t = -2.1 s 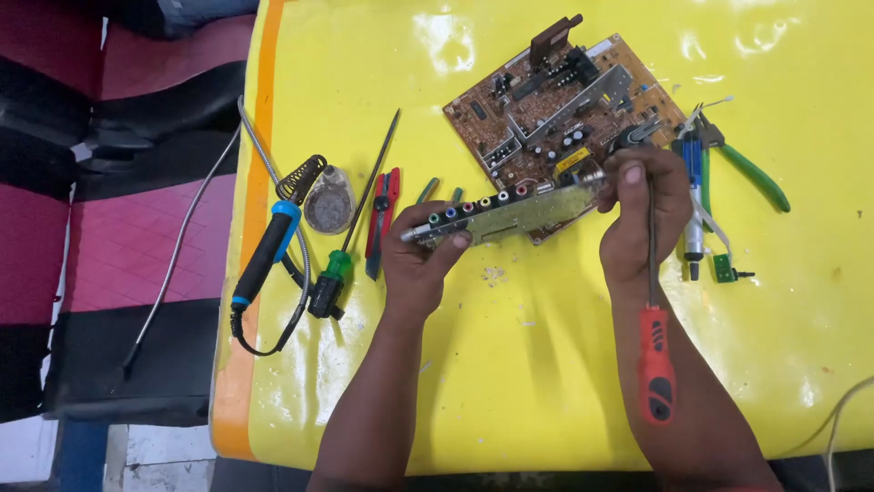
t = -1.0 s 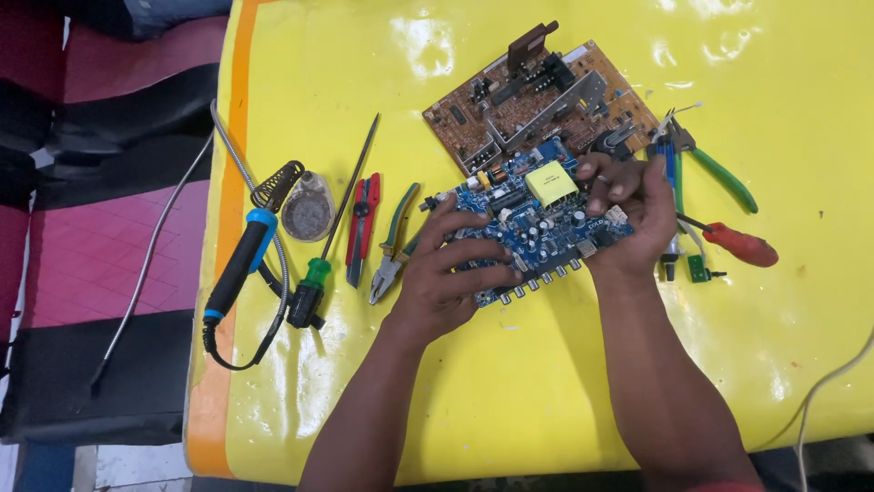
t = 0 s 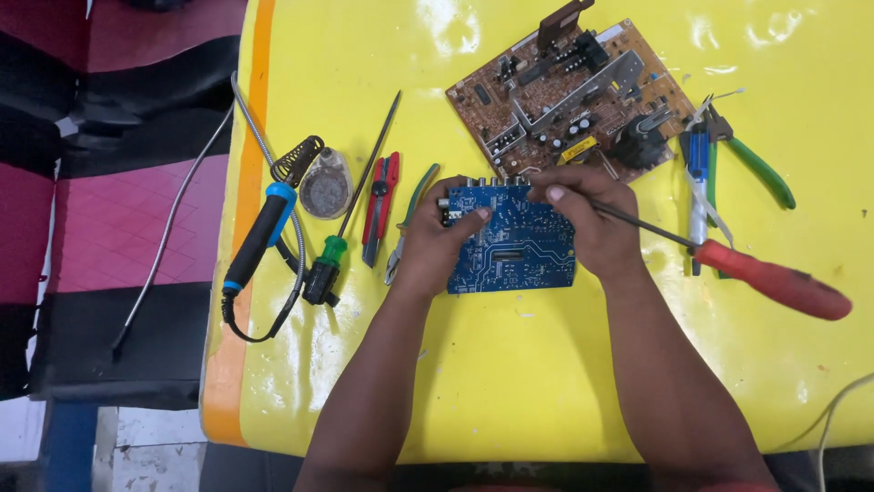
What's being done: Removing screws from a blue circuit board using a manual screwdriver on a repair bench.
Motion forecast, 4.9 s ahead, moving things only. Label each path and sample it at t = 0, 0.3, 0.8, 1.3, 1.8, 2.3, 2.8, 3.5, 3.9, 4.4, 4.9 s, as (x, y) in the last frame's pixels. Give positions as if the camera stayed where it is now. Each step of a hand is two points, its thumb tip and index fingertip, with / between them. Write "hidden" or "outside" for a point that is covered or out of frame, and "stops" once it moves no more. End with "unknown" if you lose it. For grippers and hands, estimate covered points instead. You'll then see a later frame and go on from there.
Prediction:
red-handled screwdriver: (696, 250) (605, 312) (586, 310) (588, 307) (653, 290) (649, 281) (622, 290) (610, 294) (627, 276) (628, 272) (632, 266)
left hand: (488, 214)/(469, 183) (485, 216)/(473, 182) (487, 214)/(477, 182) (485, 215)/(476, 184) (478, 211)/(468, 184) (475, 207)/(467, 179) (470, 207)/(464, 181) stops
right hand: (551, 195)/(537, 178) (535, 187)/(534, 166) (512, 206)/(515, 174) (515, 203)/(521, 174) (566, 176)/(547, 151) (523, 208)/(528, 203) (513, 206)/(518, 211) (504, 210)/(512, 211) (506, 210)/(517, 216) (507, 210)/(512, 214) (501, 216)/(512, 223)

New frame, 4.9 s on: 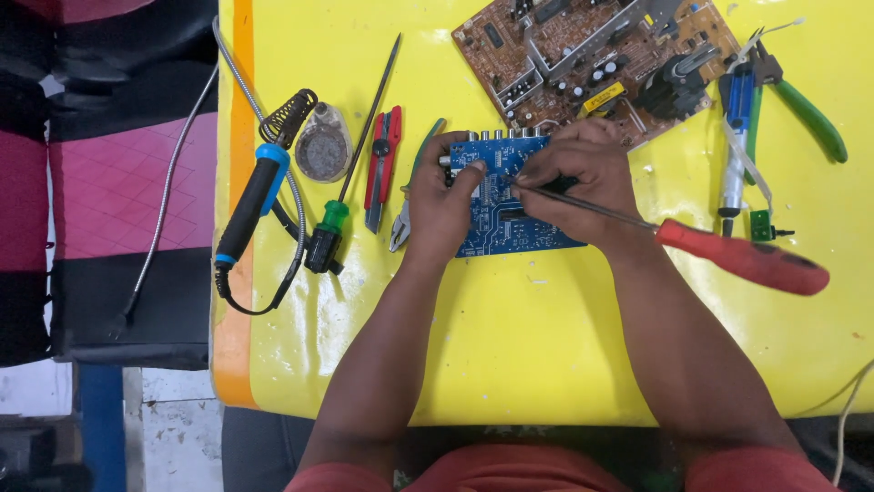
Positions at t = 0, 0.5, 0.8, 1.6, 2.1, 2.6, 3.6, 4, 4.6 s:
red-handled screwdriver: (660, 231) (656, 232) (652, 236) (659, 234) (657, 226) (651, 232) (655, 231) (651, 237) (682, 203)
right hand: (513, 177)/(526, 184) (517, 171)/(526, 178) (521, 159)/(526, 162) (518, 172)/(526, 179) (516, 163)/(528, 162) (524, 156)/(529, 159) (517, 175)/(523, 177) (513, 175)/(523, 179) (534, 166)/(538, 157)

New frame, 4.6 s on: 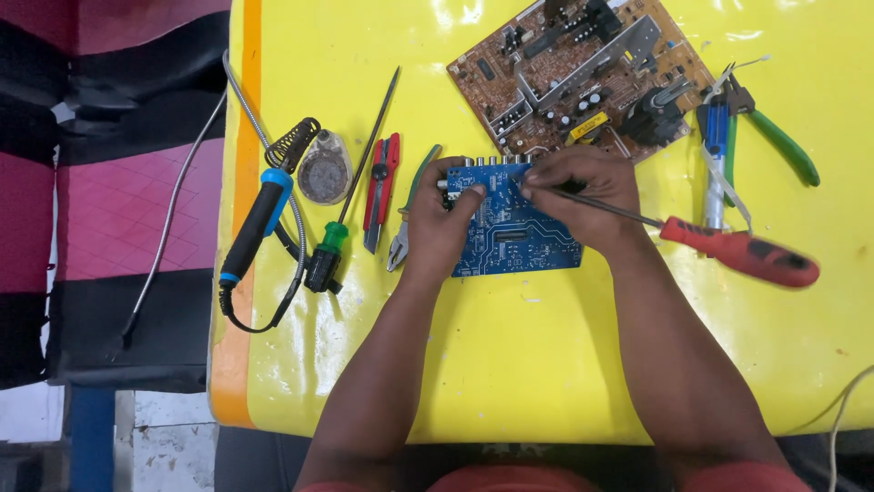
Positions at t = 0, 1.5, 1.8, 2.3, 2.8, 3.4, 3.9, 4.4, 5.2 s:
red-handled screwdriver: (665, 227) (659, 237) (653, 237) (643, 242) (645, 243) (644, 239) (649, 230) (655, 215) (660, 214)
left hand: (475, 192)/(462, 163) (474, 173)/(456, 157) (468, 171)/(456, 160) (470, 172)/(460, 161) (467, 171)/(457, 161) (462, 186)/(465, 164) stops
right hand: (527, 191)/(530, 183) (527, 190)/(532, 185) (523, 189)/(528, 185) (513, 204)/(517, 202) (517, 197)/(521, 195) (517, 199)/(520, 195) (522, 186)/(523, 181) (517, 203)/(522, 194) (520, 198)/(525, 189)

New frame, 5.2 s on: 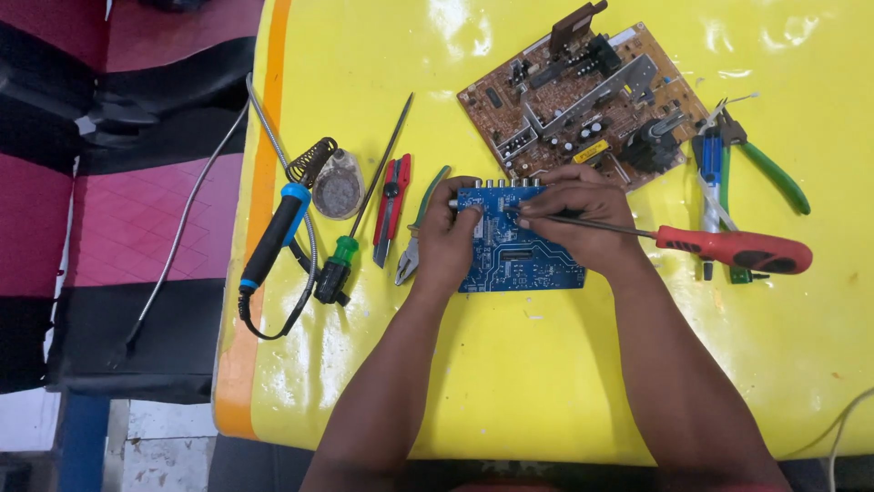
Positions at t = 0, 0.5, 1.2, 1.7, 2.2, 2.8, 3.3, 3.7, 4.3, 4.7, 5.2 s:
left hand: (473, 211)/(476, 187) (473, 213)/(475, 187) (475, 215)/(476, 187) (477, 215)/(475, 185) (478, 216)/(476, 185) (473, 227)/(473, 183) (472, 227)/(474, 184) (475, 230)/(476, 182) (480, 231)/(477, 182) (491, 213)/(475, 179) (493, 203)/(471, 183)

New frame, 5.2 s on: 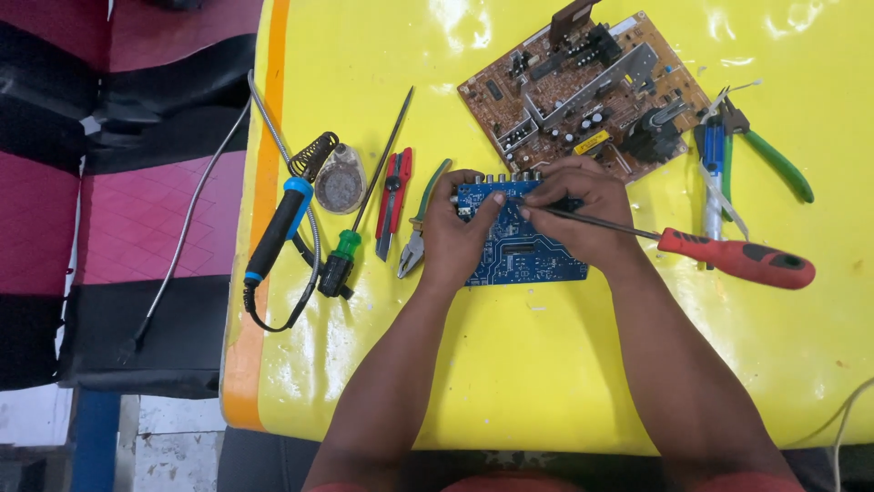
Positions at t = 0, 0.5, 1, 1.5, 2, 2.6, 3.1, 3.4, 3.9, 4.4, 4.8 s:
red-handled screwdriver: (661, 238) (668, 242) (680, 240) (671, 240) (666, 244) (667, 238) (673, 232) (668, 234) (680, 229) (666, 243) (677, 229)
right hand: (525, 207)/(534, 205) (530, 206)/(538, 201) (539, 204)/(548, 198) (535, 206)/(546, 198) (536, 202)/(542, 197) (532, 204)/(541, 203) (533, 204)/(542, 200) (534, 200)/(541, 197) (539, 213)/(547, 207) stops

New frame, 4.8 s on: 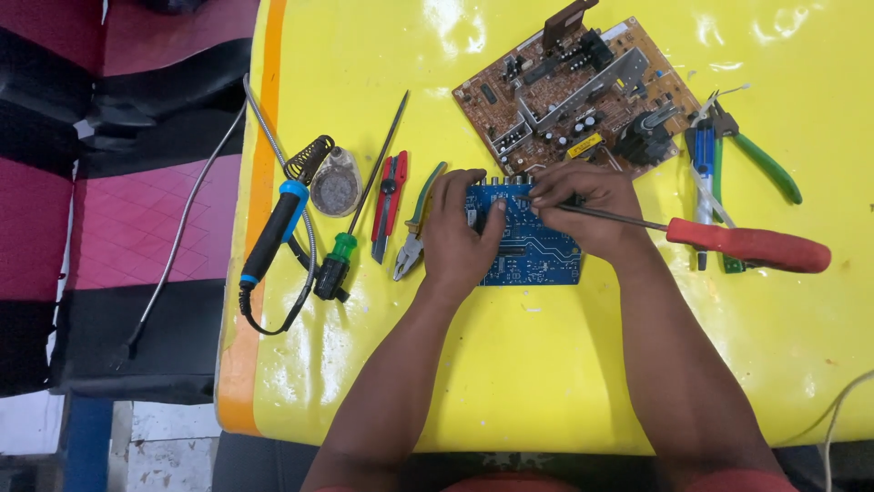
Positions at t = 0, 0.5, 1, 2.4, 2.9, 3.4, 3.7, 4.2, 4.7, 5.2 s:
red-handled screwdriver: (668, 228) (672, 241) (669, 244) (661, 238) (662, 233) (659, 212) (658, 221) (659, 227) (654, 217) (666, 204)
right hand: (535, 210)/(539, 206) (537, 215)/(540, 207) (533, 215)/(535, 210) (527, 220)/(533, 216) (525, 213)/(533, 207) (524, 225)/(533, 217) (525, 228)/(533, 222) (527, 218)/(532, 214) (527, 235)/(532, 229) (530, 214)/(539, 211)

